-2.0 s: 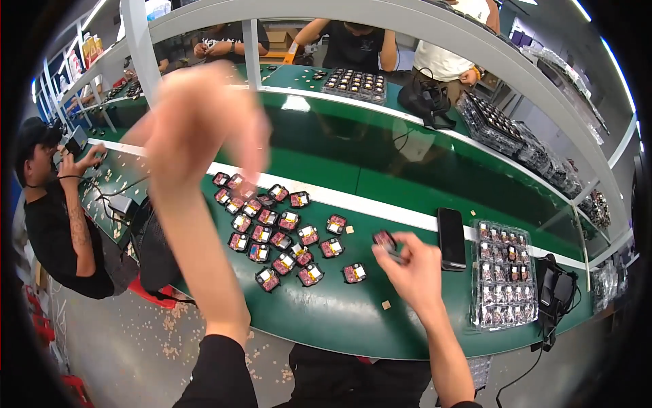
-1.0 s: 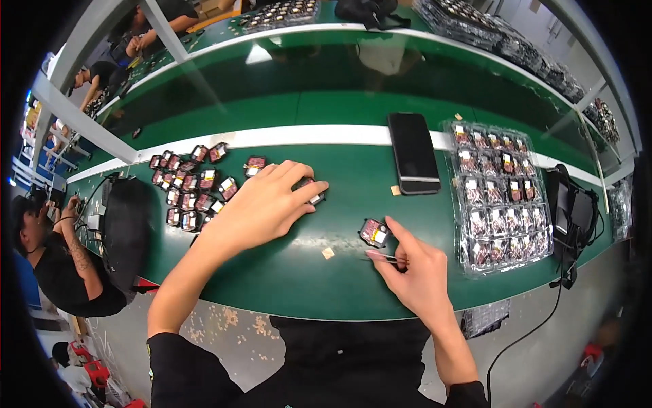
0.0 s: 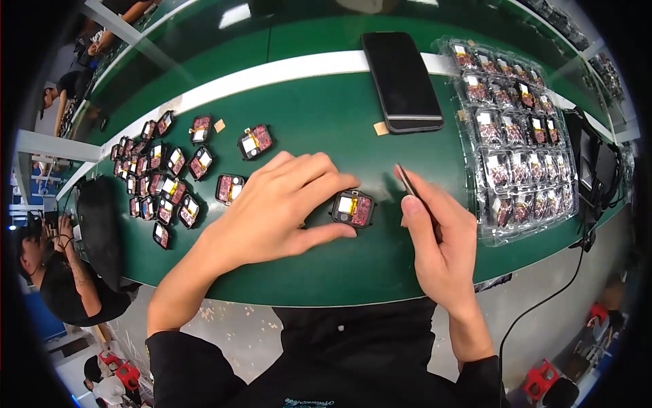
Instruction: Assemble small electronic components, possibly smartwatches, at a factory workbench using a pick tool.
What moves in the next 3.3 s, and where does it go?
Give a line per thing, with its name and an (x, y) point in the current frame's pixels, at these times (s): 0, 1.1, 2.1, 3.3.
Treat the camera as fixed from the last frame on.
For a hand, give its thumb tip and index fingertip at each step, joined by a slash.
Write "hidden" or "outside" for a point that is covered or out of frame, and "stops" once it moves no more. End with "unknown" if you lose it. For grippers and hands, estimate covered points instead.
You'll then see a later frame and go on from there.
metal tweezers: (410, 188) (391, 218) (387, 223) (387, 226)
open smartwatch case with red circuit board: (352, 208) (347, 214) (343, 222) (341, 224)
left hand: (340, 237)/(353, 186) (336, 243)/(346, 189) (333, 255)/(342, 198) (328, 254)/(339, 205)
right hand: (403, 200)/(399, 173) (390, 222)/(387, 209) (388, 230)/(384, 214) (384, 231)/(380, 216)

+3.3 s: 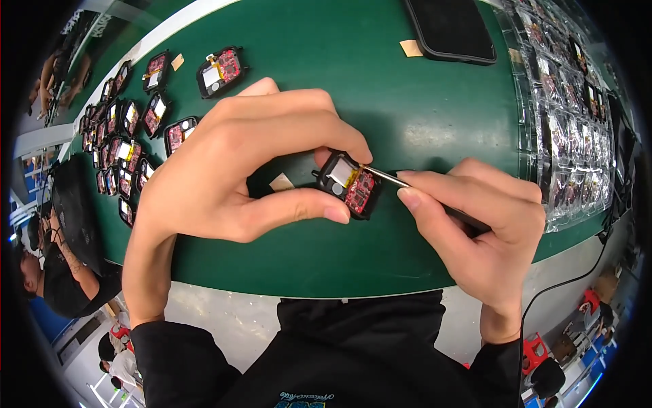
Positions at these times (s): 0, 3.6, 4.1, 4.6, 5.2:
metal tweezers: (416, 192) (606, 80) (609, 85) outside outside
open smartwatch case with red circuit board: (348, 185) (601, 75) hidden hidden hidden
right hand: (410, 198)/(407, 177) (590, 67)/(598, 70) (595, 60)/(592, 68) (400, 24)/(455, 14) outside

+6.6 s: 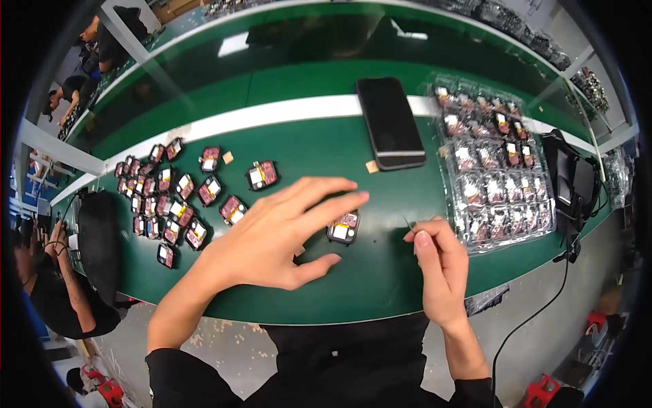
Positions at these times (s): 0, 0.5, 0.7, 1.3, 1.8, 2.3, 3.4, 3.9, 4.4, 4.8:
metal tweezers: (411, 226) (406, 236) (384, 239) (381, 243) (378, 239) (375, 242) (377, 249) (375, 248) (359, 252) (339, 247)
open smartwatch case with red circuit board: (343, 226) (347, 229) (345, 239) (341, 240) (342, 236) (338, 242) (338, 246) (336, 244) (342, 237) (341, 249)
left hand: (329, 258)/(365, 198) (327, 249)/(344, 208) (327, 259)/(345, 217) (328, 264)/(343, 215) (334, 262)/(343, 216) (323, 268)/(333, 222) (328, 271)/(337, 231) (327, 267)/(335, 229) (317, 259)/(348, 207) (304, 256)/(335, 213)
right hand: (417, 235)/(410, 240) (411, 242)/(404, 244) (388, 250)/(391, 243) (381, 245)/(379, 238) (386, 245)/(381, 227) (380, 250)/(376, 233) (378, 252)/(372, 240) (376, 251)/(374, 242) (349, 265)/(360, 227) (336, 264)/(352, 234)

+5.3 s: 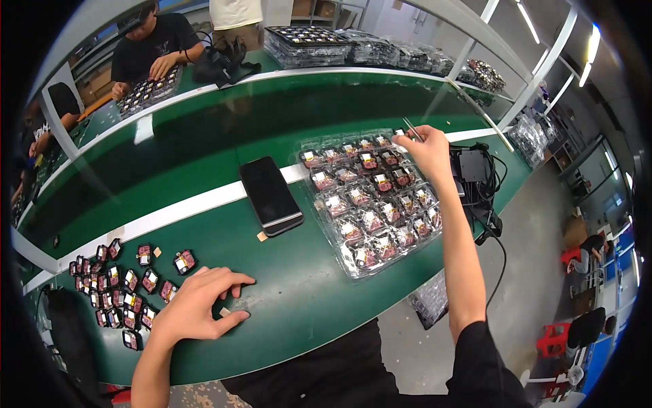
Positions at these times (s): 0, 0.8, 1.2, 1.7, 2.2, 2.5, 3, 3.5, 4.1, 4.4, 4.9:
metal tweezers: (414, 131) (397, 136) (405, 148) (407, 153) hidden hidden hidden hidden (417, 157) (421, 154) (429, 153)
open smartwatch case with red circuit board: (400, 137) (386, 140) stops
left hand: (243, 318)/(251, 285) (271, 304)/(268, 282) (368, 279)/(335, 212) (368, 287)/(332, 212) (227, 281)/(223, 259) (197, 272)/(190, 260) (190, 267)/(180, 246) (342, 247)/(309, 207) (336, 238)/(305, 206) (337, 235)/(313, 200) (344, 233)/(316, 199)
right hand: (395, 139)/(410, 139) (383, 139)/(409, 155) (387, 152)/(408, 162) (391, 154)/(413, 167) (369, 232)/(388, 217) (348, 247)/(352, 223) (345, 244)/(351, 223) (441, 151)/(445, 163) (413, 163)/(417, 171) (415, 160)/(420, 170) (422, 159)/(423, 169)

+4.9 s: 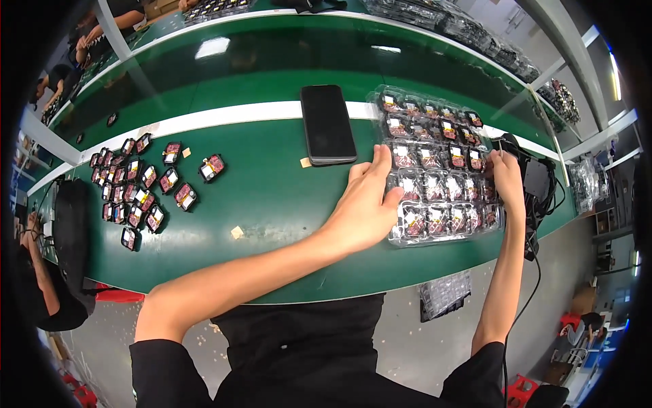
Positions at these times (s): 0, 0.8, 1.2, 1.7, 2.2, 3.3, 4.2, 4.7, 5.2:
metal tweezers: (501, 149) (461, 208) (408, 268) (318, 240) (326, 241) (309, 233) (312, 243) stops
open smartwatch case with red circuit board: (211, 167) (211, 167) (214, 167) (277, 216) (277, 227) (277, 222) (271, 229) stops
left hand: (400, 190)/(382, 145) (384, 230)/(368, 157) (216, 178)/(210, 144) (276, 236)/(288, 194) (272, 255)/(285, 214) (276, 256)/(281, 212) (268, 263)/(276, 223) stops
right hand: (493, 151)/(489, 162) (510, 151)/(505, 160) (394, 281)/(396, 263) (315, 246)/(315, 239) (319, 241)/(316, 232) (314, 239)/(309, 220) (316, 245)/(307, 233) stops

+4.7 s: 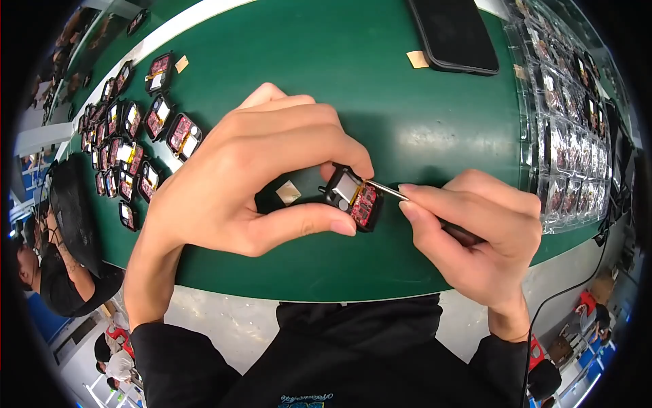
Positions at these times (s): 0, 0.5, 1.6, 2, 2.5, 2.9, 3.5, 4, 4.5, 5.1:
metal tweezers: (415, 204) (414, 207) (452, 220) (617, 125) (613, 111) (492, 240) (451, 217) (437, 208) (426, 198) (433, 210)
open smartwatch case with red circuit board: (354, 198) (354, 198) (483, 255) (621, 116) (613, 102) hidden hidden hidden hidden hidden
open smartwatch case with red circuit board: (137, 21) (137, 21) (137, 21) outside (411, 188) (406, 195) (392, 208) (388, 202) (389, 198) (382, 206)
left hand: (339, 239)/(350, 171) (339, 240)/(347, 173) (223, 26)/outside (173, 13)/outside (365, 202)/(395, 156) (359, 227)/(391, 134) (358, 234)/(383, 167) (354, 243)/(378, 163) (359, 237)/(373, 164) (356, 257)/(369, 168)
right hand: (415, 207)/(409, 187) (413, 207)/(411, 190) (420, 238)/(462, 193) (606, 118)/(610, 122) (611, 107)/(607, 107) (490, 250)/(504, 225) (443, 217)/(449, 215) (431, 207)/(435, 201) (433, 209)/(437, 187) (435, 218)/(435, 199)

